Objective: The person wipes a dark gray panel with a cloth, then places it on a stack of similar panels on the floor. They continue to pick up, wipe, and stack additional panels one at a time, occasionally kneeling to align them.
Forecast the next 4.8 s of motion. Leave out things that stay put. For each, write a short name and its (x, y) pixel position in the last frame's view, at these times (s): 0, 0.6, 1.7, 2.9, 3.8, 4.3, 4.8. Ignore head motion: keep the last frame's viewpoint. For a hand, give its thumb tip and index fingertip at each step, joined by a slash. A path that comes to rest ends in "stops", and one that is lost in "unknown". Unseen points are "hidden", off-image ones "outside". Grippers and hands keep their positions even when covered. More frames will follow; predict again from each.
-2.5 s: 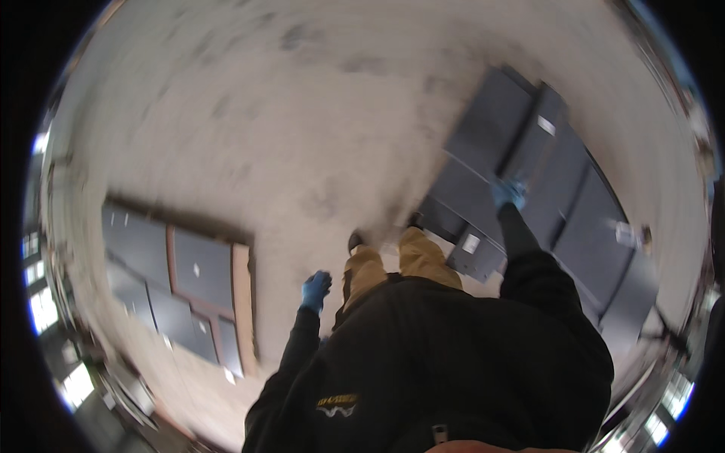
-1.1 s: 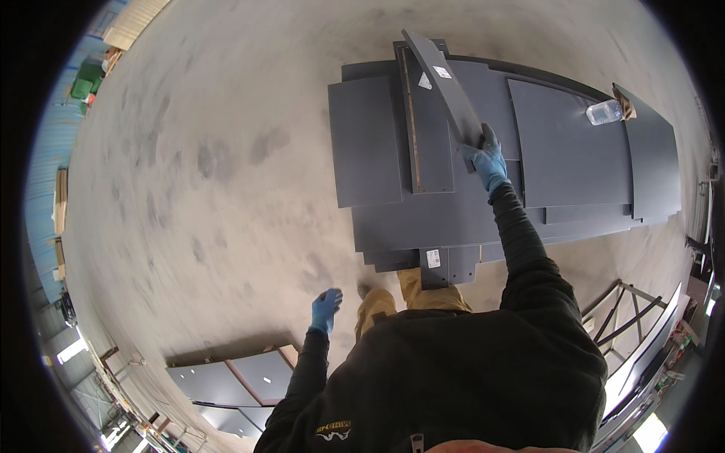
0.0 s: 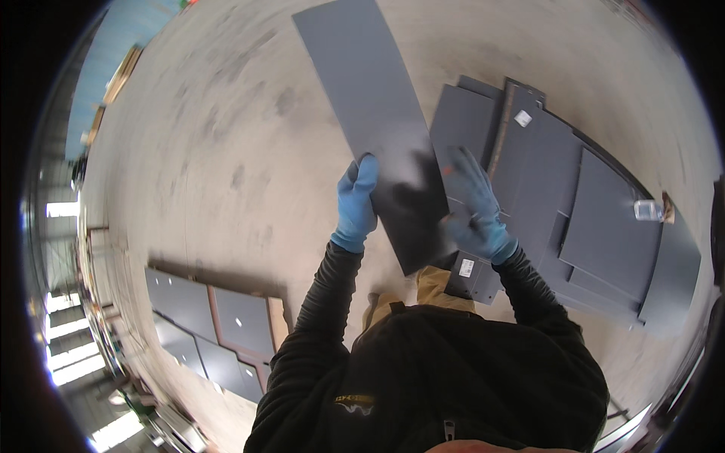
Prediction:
narrow dark gray panel with groove and label: (374, 130) (160, 338) (226, 382) (258, 354) stops
left hand: (367, 162)/(383, 153) (183, 364)/(184, 349) (250, 420)/(250, 401) (274, 363)/(275, 361) stops
right hand: (449, 212)/(451, 166) (180, 329)/(154, 314) (207, 379)/(217, 379) (245, 345)/(248, 340) stops

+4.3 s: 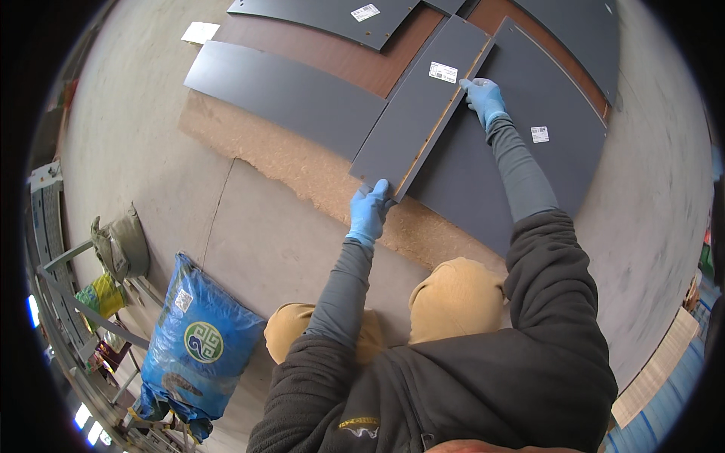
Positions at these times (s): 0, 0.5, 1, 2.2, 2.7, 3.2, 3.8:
right hand: (458, 82)/(466, 86) (448, 85)/(456, 87) (454, 84)/(461, 89) (459, 107)/(467, 104) (454, 113)/(460, 112) (450, 105)/(454, 106) (443, 105)/(458, 106)

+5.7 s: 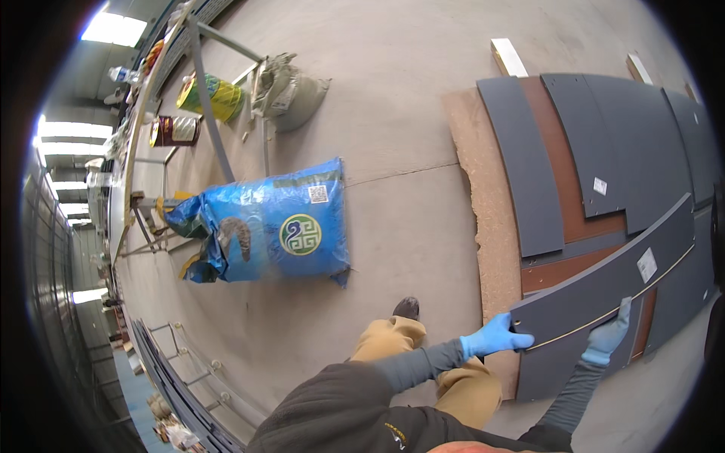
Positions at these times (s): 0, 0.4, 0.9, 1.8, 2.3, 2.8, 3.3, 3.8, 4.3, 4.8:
narrow dark gray panel with groove and label: (612, 289) (511, 361) outside outside outside outside outside outside hidden hidden
left hand: (530, 338)/(532, 318) (418, 413)/(440, 368) outside outside outside outside outside outside (173, 394)/(173, 395) (139, 339)/(141, 338)
right hand: (626, 302)/(619, 289) (555, 376)/(560, 382) outside (162, 391)/(167, 382) (198, 437)/(201, 429) (208, 451)/(212, 443) (194, 427)/(200, 420) (160, 365)/(166, 360) (148, 325)/(154, 321) (134, 295)/(139, 292)

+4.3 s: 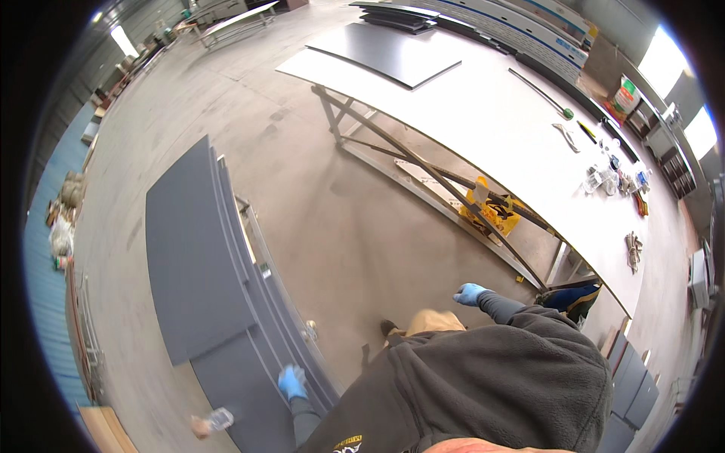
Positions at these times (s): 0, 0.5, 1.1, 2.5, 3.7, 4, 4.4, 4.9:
left hand: (290, 366)/(291, 369) (269, 221)/(273, 224) (219, 160)/(221, 164) (317, 17)/(320, 19) (387, 11)/(387, 17) (386, 10)/(385, 17) (386, 9)/(386, 15) (391, 11)/(388, 16)
right hand: (454, 296)/(460, 297) (386, 193)/(393, 199) (283, 109)/(289, 114) (309, 38)/(312, 42) (371, 12)/(375, 16) (372, 9)/(375, 15) (380, 12)/(380, 21) (386, 18)/(383, 23)

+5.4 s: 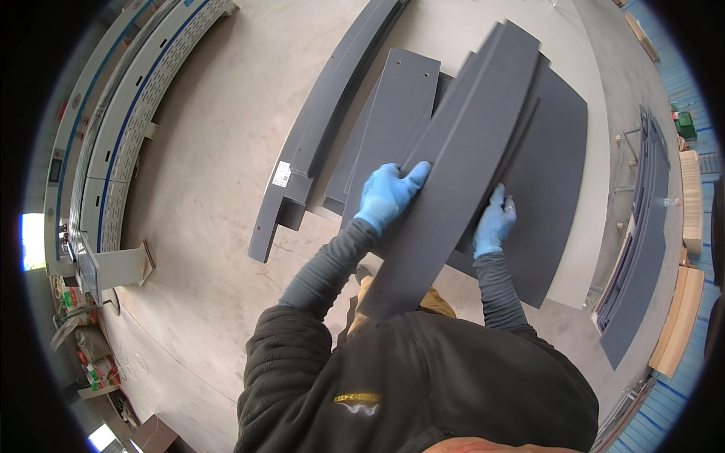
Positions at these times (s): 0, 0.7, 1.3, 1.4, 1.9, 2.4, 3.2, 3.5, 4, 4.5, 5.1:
bunch of long dark gray panels: (459, 164) (466, 182) (394, 173) (393, 171) (387, 169) (406, 151) stops
left hand: (427, 167)/(395, 172) (433, 177)/(407, 190) (364, 170)/(345, 190) (363, 170)/(346, 187) (330, 159)/(323, 174) (239, 231)/(249, 230) (161, 211)/(153, 180) (165, 160)/(162, 132) (174, 163)/(173, 167) (231, 38)/(233, 41) (280, 4)/(279, 9)
right hand: (501, 184)/(492, 189) (500, 197)/(491, 208) (436, 169)/(432, 184) (435, 169)/(431, 184) (428, 170)/(429, 187) (457, 165)/(455, 172) (180, 179)/(187, 170) (151, 147)/(160, 146) (197, 46)/(205, 50) outside/(291, 4) outside

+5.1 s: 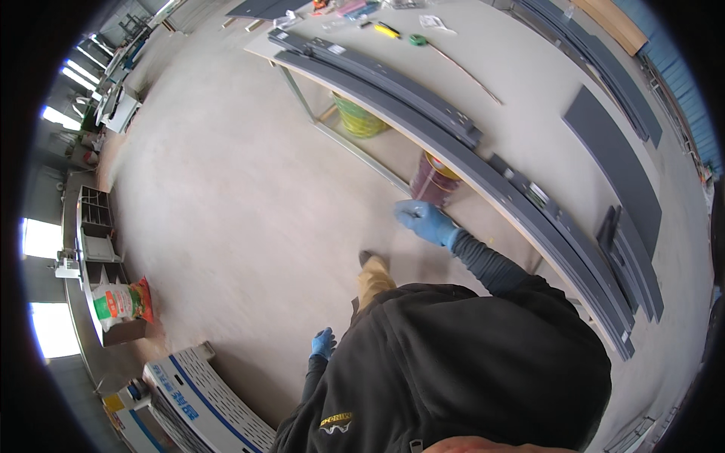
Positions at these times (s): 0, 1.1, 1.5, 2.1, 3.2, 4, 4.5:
left hand: (330, 327)/(332, 329) (270, 135)/(273, 137) (267, 61)/(270, 55) (291, 50)/(305, 36) (292, 51)/(300, 42) stops
right hand: (397, 216)/(394, 210) (382, 91)/(391, 76) (387, 93)/(394, 77) (383, 93)/(391, 77) (312, 90)/(332, 76) (316, 90)/(332, 76) (319, 78)/(331, 69)

